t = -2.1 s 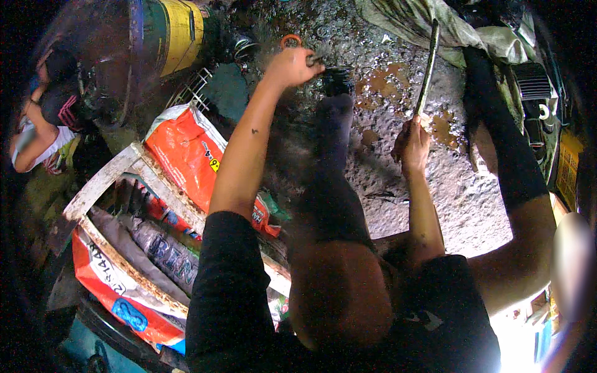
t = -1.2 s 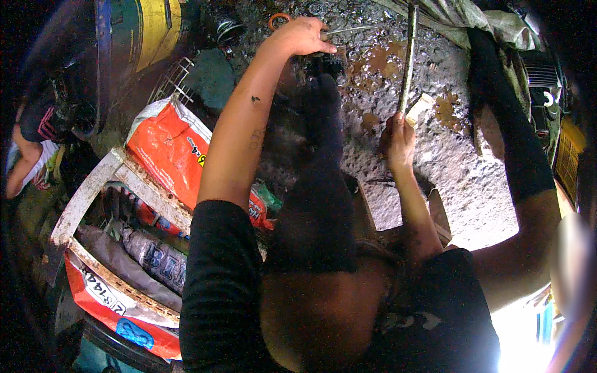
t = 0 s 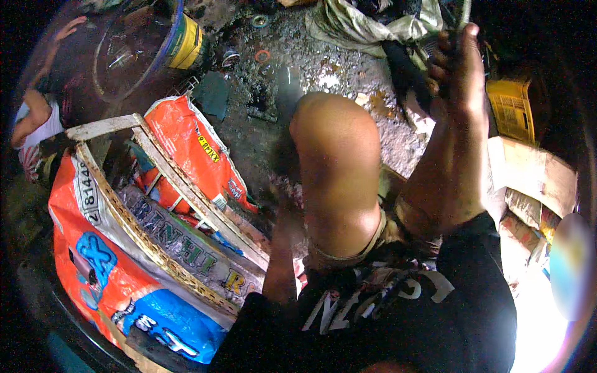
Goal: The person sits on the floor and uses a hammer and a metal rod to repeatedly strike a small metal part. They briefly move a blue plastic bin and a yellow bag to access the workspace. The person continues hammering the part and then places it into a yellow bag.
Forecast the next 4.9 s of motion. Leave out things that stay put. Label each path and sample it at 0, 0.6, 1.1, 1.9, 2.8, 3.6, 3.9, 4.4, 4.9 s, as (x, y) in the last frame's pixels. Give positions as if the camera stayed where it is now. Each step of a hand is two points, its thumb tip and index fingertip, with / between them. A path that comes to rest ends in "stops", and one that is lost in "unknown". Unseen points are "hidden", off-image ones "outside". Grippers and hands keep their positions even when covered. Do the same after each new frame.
long metal rod: (465, 17) hidden hidden (383, 29) (341, 69) (318, 82) (314, 70) (303, 87) (328, 71)
left hand: (297, 196)/(301, 200) (308, 226)/(304, 224) (304, 224)/(297, 216) (290, 210)/(280, 197) (270, 91)/(266, 84) (271, 86)/(269, 78) (272, 85)/(267, 83) (271, 84)/(262, 82) (267, 84)/(261, 84)

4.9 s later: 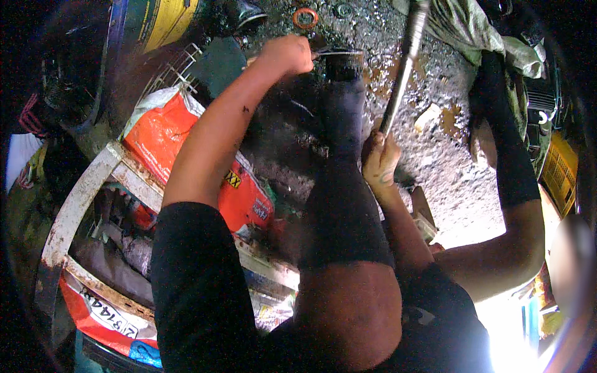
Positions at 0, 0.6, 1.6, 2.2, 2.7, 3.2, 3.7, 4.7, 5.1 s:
long metal rod: (404, 70) (363, 70) (430, 55) (396, 63) (369, 80) (398, 78) (418, 70) (412, 74) (384, 61)
knife with wooden handle: (315, 54) (314, 58) (311, 80) (324, 61) (322, 58) (326, 54) (344, 45) (311, 64) (314, 62)
left hand: (307, 63)/(297, 58) (307, 65)/(295, 58) (297, 82)/(293, 80) (311, 69)/(304, 63) (310, 62)/(302, 57) (320, 63)/(302, 60) (345, 63)/(330, 45) (303, 72)/(299, 62) (300, 66)/(298, 63)
right hand: (372, 134)/(369, 136) (366, 121)/(366, 123) (414, 107)/(405, 123) (387, 116)/(380, 130) (367, 123)/(365, 132) (386, 119)/(376, 131) (401, 111)/(388, 128) (399, 117)/(384, 131) (374, 127)/(369, 132)

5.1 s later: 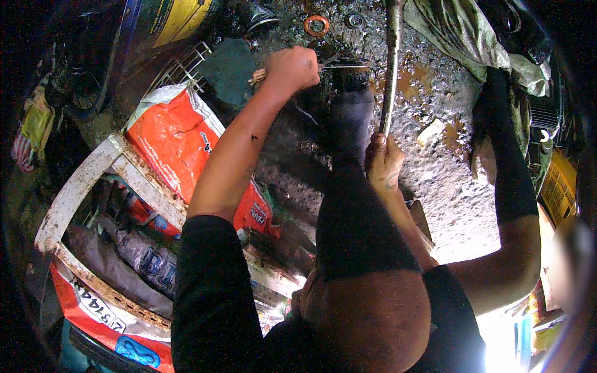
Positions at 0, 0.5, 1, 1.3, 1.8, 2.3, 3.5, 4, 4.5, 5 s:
long metal rod: (392, 70) (373, 83) (398, 77) (394, 81) (410, 80) (418, 84) (387, 79) (382, 73) (377, 85) (409, 77)
knife with wooden handle: (322, 67) (326, 61) (324, 61) (323, 68) (317, 76) (305, 77) (320, 73) (324, 71) (323, 69) (338, 81)
left hand: (308, 70)/(306, 66) (314, 68)/(311, 60) (315, 65)/(306, 59) (311, 73)/(302, 66) (310, 90)/(299, 79) (297, 87)/(294, 73) (308, 83)/(303, 76) (311, 79)/(305, 73) (311, 78)/(305, 73) (325, 91)/(320, 88)
right hand: (378, 136)/(372, 140) (376, 133)/(373, 140) (378, 135)/(373, 140) (382, 125)/(377, 138) (396, 121)/(384, 137) (403, 123)/(390, 138) (380, 129)/(376, 141) (381, 126)/(378, 132) (377, 128)/(374, 137) (398, 123)/(389, 137)

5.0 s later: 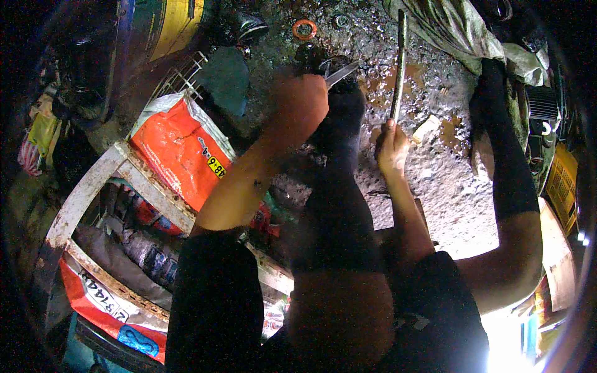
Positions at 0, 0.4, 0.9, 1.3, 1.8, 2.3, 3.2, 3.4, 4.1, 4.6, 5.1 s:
long metal rod: (400, 73) (402, 71) (403, 72) (414, 73) (414, 73) (414, 74) (379, 63) (356, 71) (361, 62) (387, 65) (358, 52)
knife with wooden handle: (328, 81) (304, 82) (313, 90) (291, 41) (315, 53) (288, 55) (314, 66) (319, 65) (310, 67) stops
small black metal motor part: (340, 76) (322, 74) (322, 74) (322, 74) (328, 69) (323, 74) stops
left hand: (316, 91)/(311, 89) (295, 88)/(289, 86) (308, 113)/(307, 112) (309, 64)/(299, 67) (312, 70)/(313, 48) (302, 68)/(296, 59) (305, 76)/(301, 71) (307, 74)/(304, 68) (299, 75)/(296, 70) stops
right hand: (390, 120)/(383, 134) (390, 117)/(382, 131) (391, 117)/(382, 131) (400, 116)/(386, 130) (400, 114)/(387, 129) (398, 114)/(388, 129) (364, 132)/(363, 130) (364, 118)/(368, 119) (371, 110)/(370, 114) (378, 114)/(375, 118) (371, 92)/(372, 97)

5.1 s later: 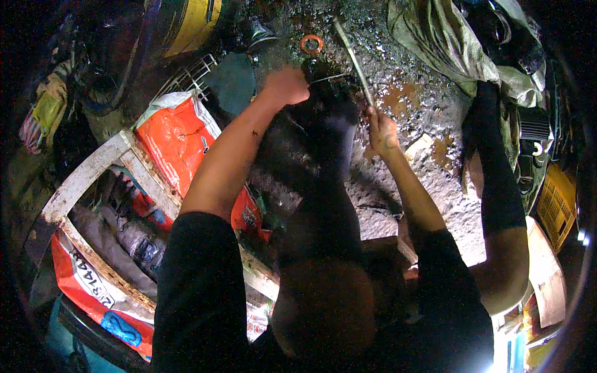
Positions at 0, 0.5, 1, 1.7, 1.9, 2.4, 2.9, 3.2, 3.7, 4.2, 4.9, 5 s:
long metal rod: (358, 70) (394, 58) (398, 60) (384, 68) (384, 64) (387, 56) (394, 54) (415, 46) (399, 54) (373, 64) (374, 75) (381, 72)
knife with wooden handle: (311, 83) (305, 81) (306, 85) (301, 84) (304, 85) (305, 96) (320, 50) (325, 64) (290, 76) (309, 91) stops
small black metal motor part: (329, 88) (329, 88) (329, 88) (329, 88) (329, 88) (329, 88) (317, 84) (325, 90) (320, 88) stops
left hand: (301, 90)/(297, 86) (297, 91)/(293, 87) (296, 91)/(289, 87) (293, 93)/(286, 91) (295, 94)/(289, 90) (302, 105)/(292, 102) (329, 70)/(308, 67) (331, 83)/(318, 66) (303, 84)/(296, 77) (306, 98)/(295, 92) stops
right hand: (368, 109)/(368, 114) (385, 107)/(378, 119) (377, 117)/(372, 121) (382, 114)/(378, 127) (375, 117)/(369, 124) (391, 99)/(388, 113) (394, 100)/(389, 114) (410, 91)/(402, 107) (399, 102)/(393, 114) (377, 115)/(376, 127) (378, 122)/(380, 124) (383, 119)/(383, 125)

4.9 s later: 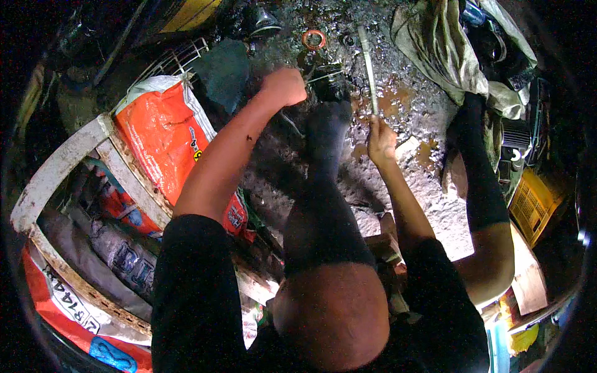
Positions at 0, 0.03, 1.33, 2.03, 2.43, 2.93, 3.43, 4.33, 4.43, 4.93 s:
long metal rod: (370, 76) (377, 74) (402, 71) (407, 53) (394, 80) (400, 74) (378, 81) (361, 88) (381, 76) (404, 78)
knife with wooden handle: (308, 82) (307, 85) (305, 80) (306, 80) (311, 78) (311, 79) (314, 75) (312, 74) (309, 76) (297, 67)
left hand: (300, 92)/(290, 84) (301, 92)/(290, 84) (297, 91)/(289, 86) (299, 88)/(289, 85) (301, 86)/(294, 80) (302, 87)/(294, 81) (304, 82)/(299, 77) (300, 80)/(295, 74) (298, 81)/(294, 78) (293, 86)/(278, 72)
right hand: (372, 121)/(370, 123) (376, 119)/(373, 125) (379, 118)/(373, 125) (392, 106)/(385, 118) (385, 115)/(380, 125) (391, 116)/(383, 128) (371, 128)/(364, 132) (366, 126)/(361, 136) (374, 121)/(362, 129) (394, 118)/(387, 128)

